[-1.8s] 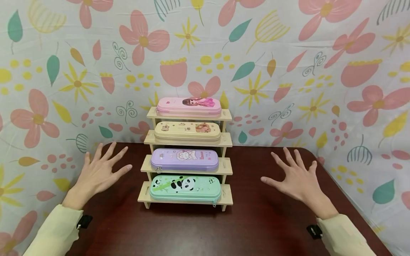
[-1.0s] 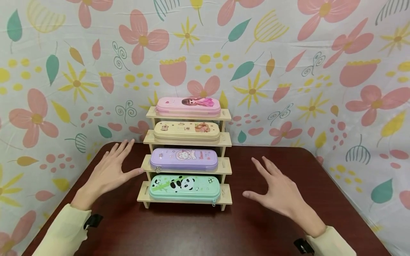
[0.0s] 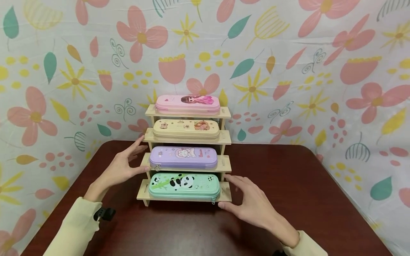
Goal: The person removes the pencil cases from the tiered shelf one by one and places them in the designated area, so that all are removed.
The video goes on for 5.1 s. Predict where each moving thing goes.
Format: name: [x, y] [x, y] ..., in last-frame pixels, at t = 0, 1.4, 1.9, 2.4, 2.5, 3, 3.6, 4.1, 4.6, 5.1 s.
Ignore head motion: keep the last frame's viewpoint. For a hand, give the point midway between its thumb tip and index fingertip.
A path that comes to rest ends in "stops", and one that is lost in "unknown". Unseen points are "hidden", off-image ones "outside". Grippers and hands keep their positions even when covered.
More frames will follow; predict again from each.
mint green panda pencil case: [184, 185] [185, 184] [185, 185] [186, 186] [186, 186] [186, 186] [187, 185] [187, 186] [191, 188] [202, 192]
right hand: [228, 189] [216, 186] [216, 187] [216, 187] [216, 188] [217, 188] [216, 188] [216, 189] [220, 190] [231, 192]

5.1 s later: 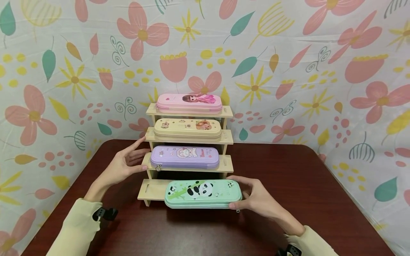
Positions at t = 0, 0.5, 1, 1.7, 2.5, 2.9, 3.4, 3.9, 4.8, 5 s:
mint green panda pencil case: [203, 193] [219, 196] [238, 193] [264, 183] [278, 170] [278, 166] [278, 160] [277, 157] stops
right hand: [233, 193] [251, 195] [269, 192] [297, 181] [308, 169] [305, 166] [303, 159] [302, 155] [300, 159] [300, 160]

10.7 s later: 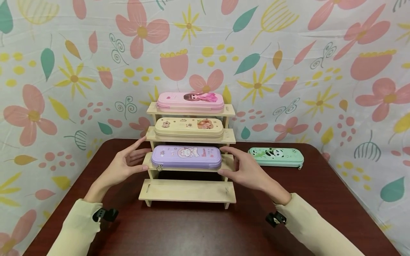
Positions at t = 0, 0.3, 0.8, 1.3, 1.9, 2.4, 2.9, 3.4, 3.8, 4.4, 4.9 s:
purple bunny pencil case: [187, 156] [187, 156] [187, 157] [186, 157] [188, 159] [188, 160] [189, 160] [189, 161] [190, 161] [192, 162] [197, 164]
right hand: [225, 161] [221, 158] [219, 156] [218, 156] [219, 159] [219, 159] [219, 159] [219, 159] [219, 161] [221, 161] [226, 163]

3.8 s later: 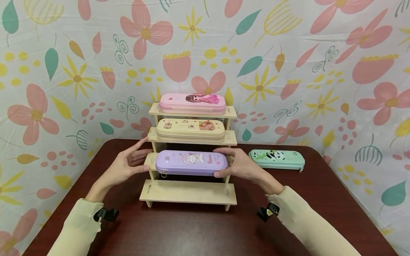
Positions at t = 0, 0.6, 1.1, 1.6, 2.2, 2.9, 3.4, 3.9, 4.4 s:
purple bunny pencil case: [192, 162] [194, 163] [199, 165] [213, 165] [238, 169] [277, 177] [287, 181] stops
right hand: [220, 162] [222, 163] [227, 165] [242, 164] [269, 169] [308, 179] [316, 182] [315, 179] [314, 178]

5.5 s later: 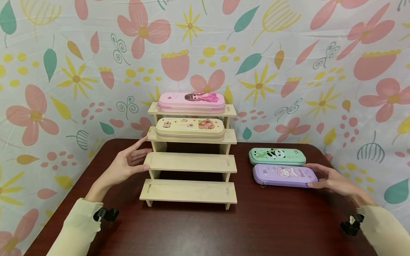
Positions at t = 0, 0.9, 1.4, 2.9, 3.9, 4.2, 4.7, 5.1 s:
right hand: [311, 174] [313, 172] [312, 172] [308, 179] [253, 152] [238, 139] [227, 130] [223, 128]

